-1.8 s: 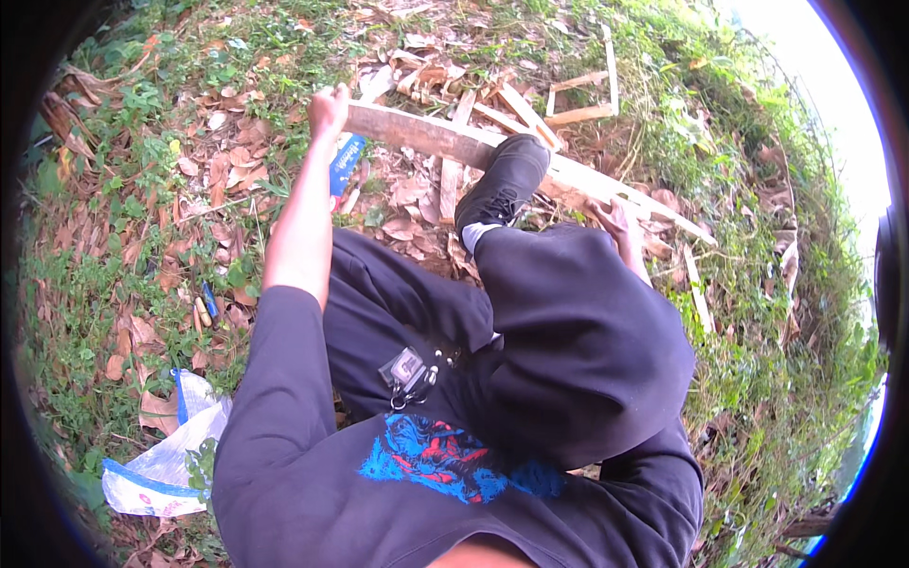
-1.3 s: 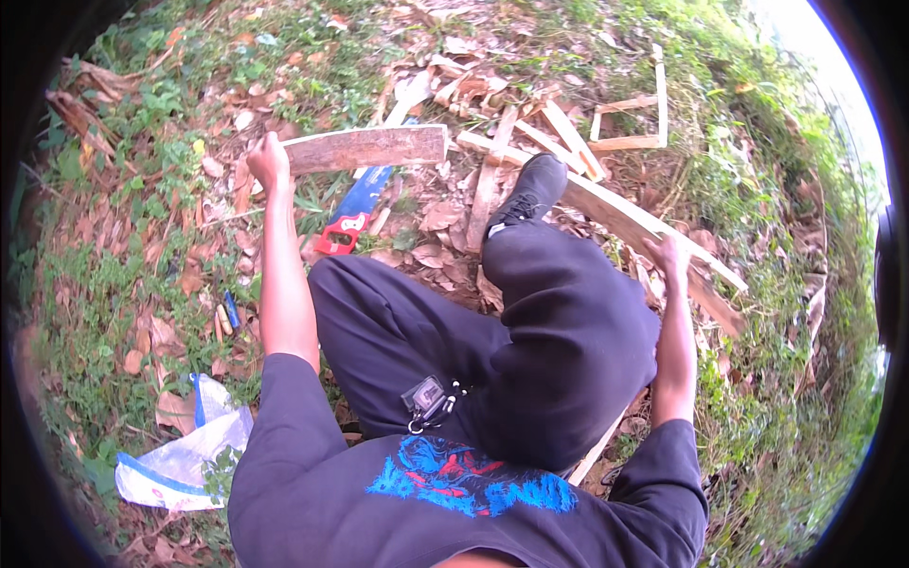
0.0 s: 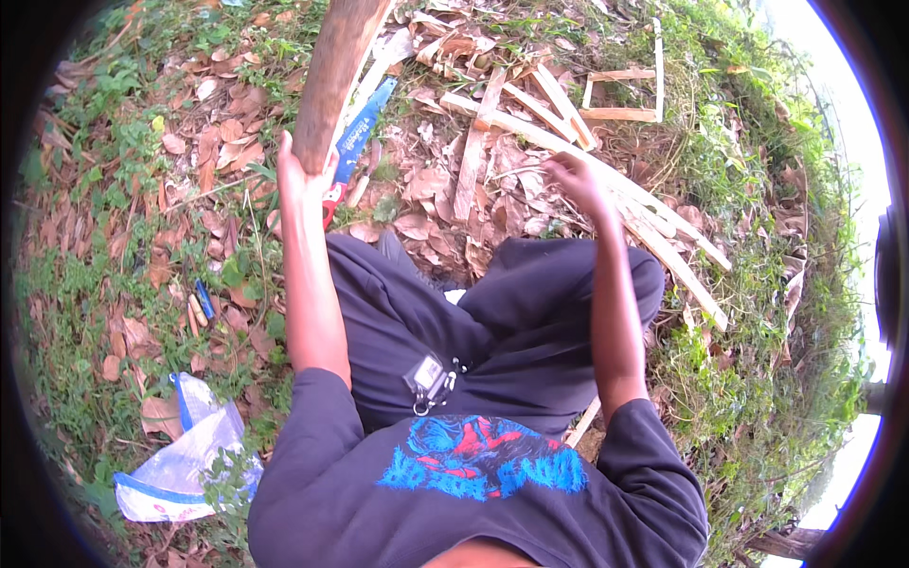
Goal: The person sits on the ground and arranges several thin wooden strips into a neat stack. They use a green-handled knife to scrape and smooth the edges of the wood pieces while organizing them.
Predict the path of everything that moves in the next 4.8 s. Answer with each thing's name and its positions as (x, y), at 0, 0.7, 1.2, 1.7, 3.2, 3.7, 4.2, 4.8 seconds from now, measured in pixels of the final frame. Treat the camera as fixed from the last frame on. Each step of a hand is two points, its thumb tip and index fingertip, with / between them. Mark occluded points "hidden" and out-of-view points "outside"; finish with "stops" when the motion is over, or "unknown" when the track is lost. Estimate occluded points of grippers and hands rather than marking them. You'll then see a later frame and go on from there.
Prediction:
short wide plank with bark: (338, 71) (304, 110) (338, 102) (372, 117) (381, 161) (381, 161) (381, 161) (390, 150)
short brown wooden block: (469, 173) (479, 161) (471, 177) (475, 174) (501, 175) (519, 171) (524, 183) (530, 181)
short wooden block with pale side: (490, 98) (490, 98) (490, 98) (490, 98) (480, 102) (430, 145) (432, 163) (423, 178)
left hand: (281, 132)/(307, 126) (281, 172)/(303, 159) (295, 168)/(316, 160) (304, 157)/(329, 156) (464, 119)/(453, 120) (416, 177)/(395, 162) (428, 201)/(406, 187) (383, 177)/(368, 157)
right hand: (544, 164)/(547, 164) (505, 173)/(484, 178) (476, 215)/(497, 198) (483, 211)/(502, 203) (486, 209)/(508, 202) (505, 201)/(524, 198) (509, 206)/(531, 205) (516, 210)/(537, 207)

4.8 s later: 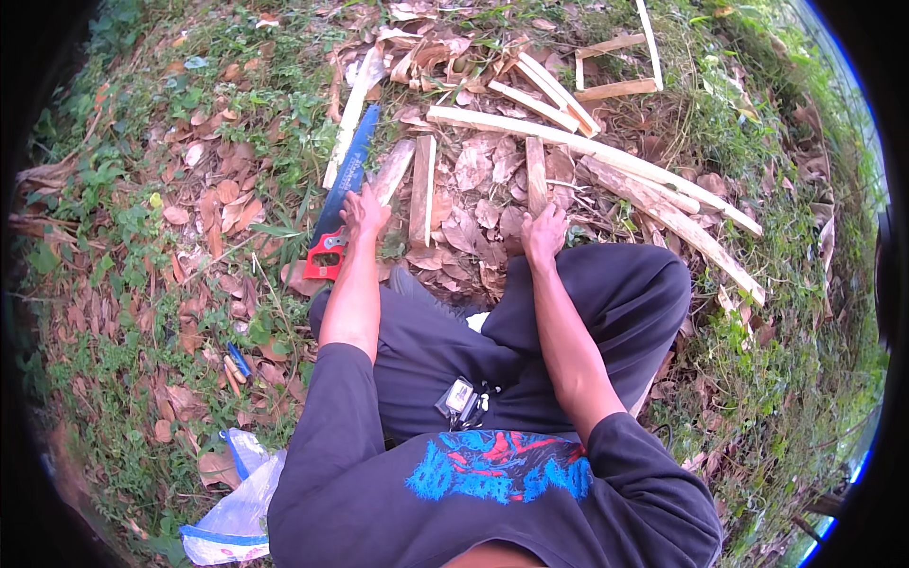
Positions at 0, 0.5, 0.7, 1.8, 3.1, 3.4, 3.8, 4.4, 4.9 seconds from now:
short wide plank with bark: (386, 179) (430, 136) (493, 144) (477, 151) (462, 166) stops
short brown wooden block: (537, 182) (534, 183) (535, 183) (536, 209) stops
left hand: (386, 208)/(367, 190) (400, 171)/(394, 139) (451, 165)/(457, 137) (421, 162)/(412, 148) outside outside outside outside outside
right hand: (528, 216)/(549, 208) (526, 222)/(550, 207) (528, 224)/(549, 207) (527, 164)/(545, 138) (430, 344)/(417, 309) (433, 340)/(421, 308) (432, 340)/(423, 309) (424, 345)/(417, 317) (524, 155)/(535, 144)

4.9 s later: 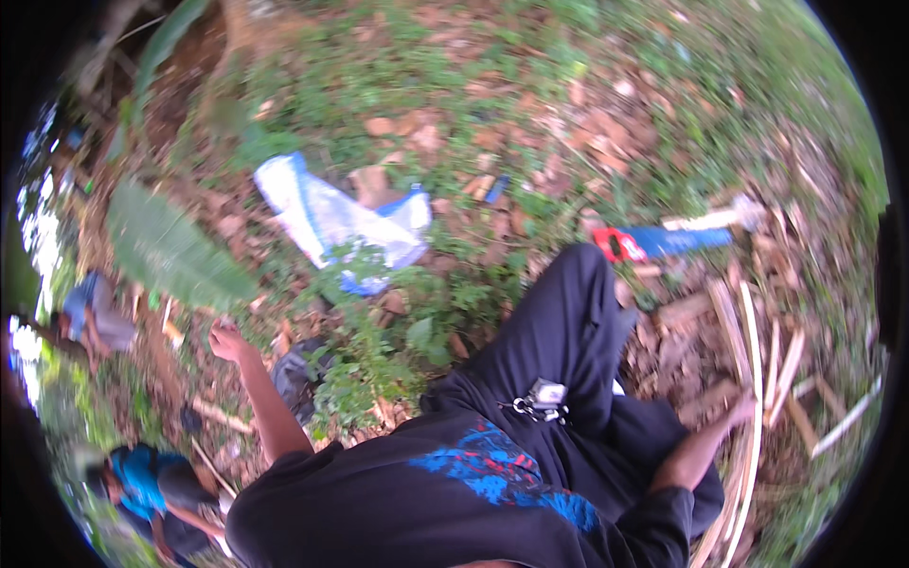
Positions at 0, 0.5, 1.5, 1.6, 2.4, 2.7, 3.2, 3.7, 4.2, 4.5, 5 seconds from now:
blue hand saw with red handle: (659, 243) (659, 243) (118, 276) (108, 299) (115, 379) (121, 377) (149, 382) (161, 379) (147, 368) (142, 364) (142, 349)
left hand: (216, 327)/(219, 319) (593, 240)/(604, 235) (127, 361)/(126, 346) (125, 377)/(124, 363) (141, 399)/(134, 388) (120, 394)/(122, 385) (106, 366)/(112, 371) (113, 357)/(119, 364) (106, 333)/(112, 344) (102, 337)/(106, 342) (110, 337)/(114, 335)
right hand: (734, 375)/(742, 381) (728, 361)/(737, 360) (657, 336)/(664, 331) (649, 335)/(656, 329) (603, 325)/(609, 319) (610, 328)/(617, 323) (744, 373)/(750, 372) (719, 382)/(727, 381) (654, 354)/(664, 352) (648, 353)/(658, 351) (642, 348)/(652, 346)

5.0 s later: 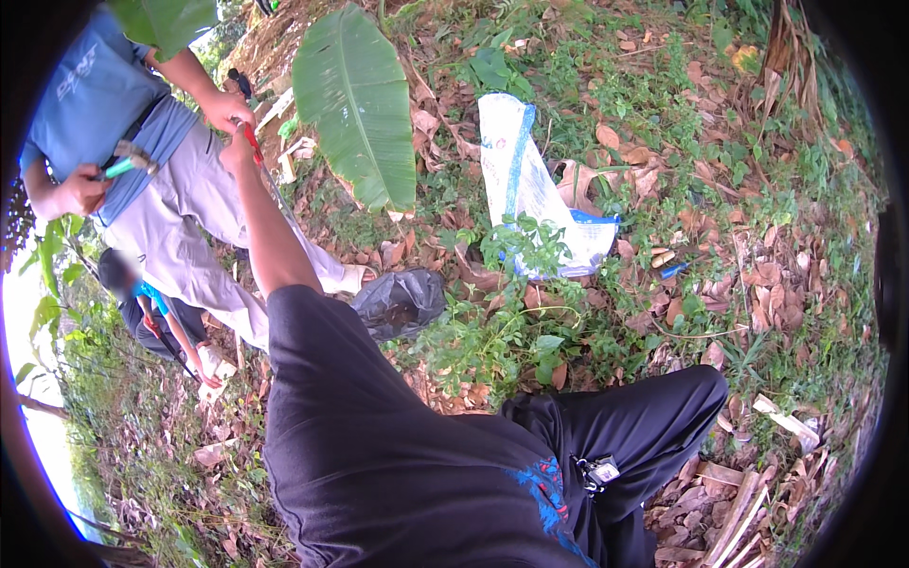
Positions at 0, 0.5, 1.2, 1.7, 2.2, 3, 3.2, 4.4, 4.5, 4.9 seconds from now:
blue hand saw with red handle: (264, 170) (286, 130) hidden hidden hidden hidden hidden hidden hidden hidden
hammer with green and black handle: (119, 168) (201, 139) (733, 222) (731, 381) stops
short thin wooden strip: hidden hidden (732, 563) (732, 563) (732, 563) (736, 560) (733, 560) (712, 511) (712, 514) (720, 517)
left hand: (234, 137)/(240, 137) (159, 147)/(162, 142) (668, 143)/(663, 152) (726, 370)/(729, 364) (735, 479)/(750, 478) (755, 465)/(766, 458) (756, 468)/(765, 462) (721, 475)/(729, 470) (724, 475)/(731, 471) (732, 477)/(748, 469)
right hand: (672, 479)/(678, 483) (692, 510)/(697, 514) (706, 557)/(705, 559) (683, 564)/outside (691, 562)/outside outside outside (684, 546)/(700, 551) (685, 548)/(702, 558) (693, 553)/(704, 565)

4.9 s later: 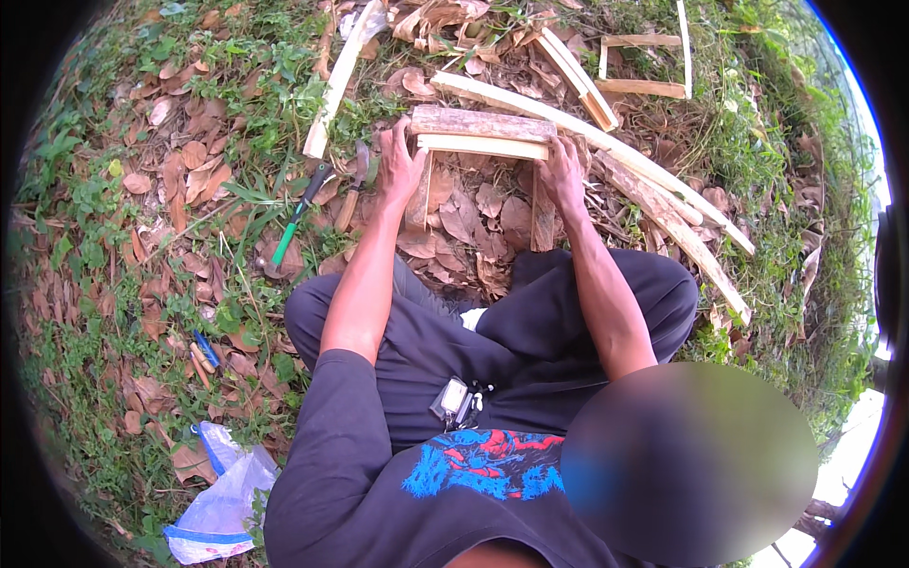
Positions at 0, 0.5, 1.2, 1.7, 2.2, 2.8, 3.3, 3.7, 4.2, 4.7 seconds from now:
short thin wooden strip: (483, 146) (482, 145) (470, 148) (607, 132) (564, 69) (577, 88) (571, 145) (530, 184) (667, 127) (654, 199)
pale thin wooden strip: (571, 81) (571, 81) (571, 81) (571, 81) (570, 64) (583, 86) (570, 134) (524, 159) (443, 125) (361, 82)
long curved pale wooden strip: (581, 77) (581, 77) (581, 77) (581, 77) (573, 58) (585, 60) (594, 116) stops
left hand: (423, 149)/(410, 126) (430, 150)/(410, 116) (416, 131)/(409, 121) (408, 127)/(409, 125) (410, 129)/(408, 125) (408, 124)/(402, 118) (457, 140)/(454, 140) (459, 123)/(464, 125) (351, 111)/(362, 118) (309, 130)/(325, 130)
right hand: (537, 162)/(555, 136) (539, 164)/(555, 140) (525, 169)/(521, 151) (630, 177)/(637, 181) (576, 100)/(602, 87) (590, 85)/(607, 76) (610, 159)/(593, 171) (575, 178)/(555, 189) (683, 194)/(662, 192) (675, 248)/(680, 242)

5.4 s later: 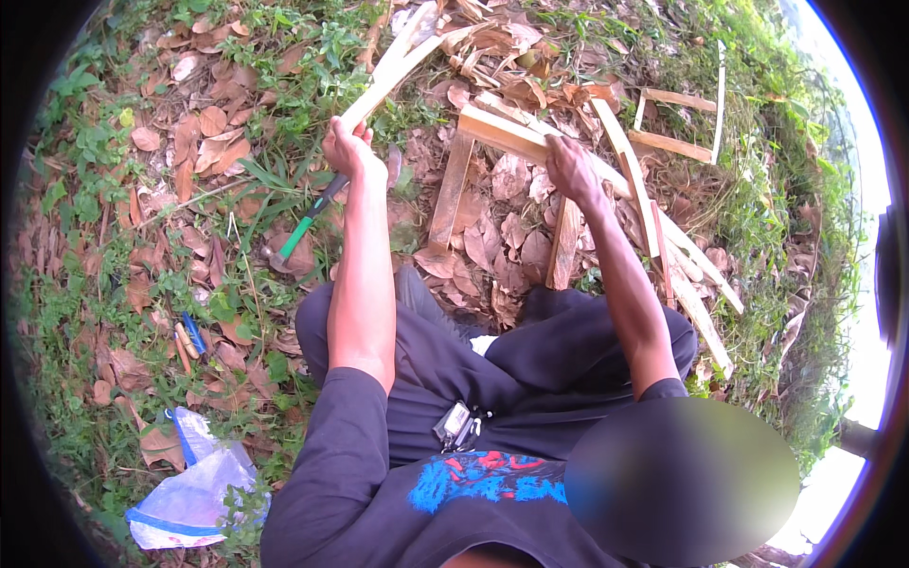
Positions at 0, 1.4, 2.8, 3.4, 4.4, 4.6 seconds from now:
short wide plank with bark: (518, 139) (521, 166) (516, 156) (517, 156) (516, 161) (515, 173)
pale thin wooden strip: (393, 78) (413, 67) (459, 107) (508, 172) (515, 182) (512, 191)
left hand: (331, 118)/(340, 126) (321, 115)/(338, 116) (357, 107)/(369, 114) (445, 142)/(435, 149) (447, 152)/(439, 156) (442, 164)/(436, 170)
right hand: (551, 156)/(550, 142) (558, 157)/(551, 128) (539, 175)/(535, 154) (563, 186)/(570, 174) (575, 182)/(583, 175) (563, 189)/(573, 169)

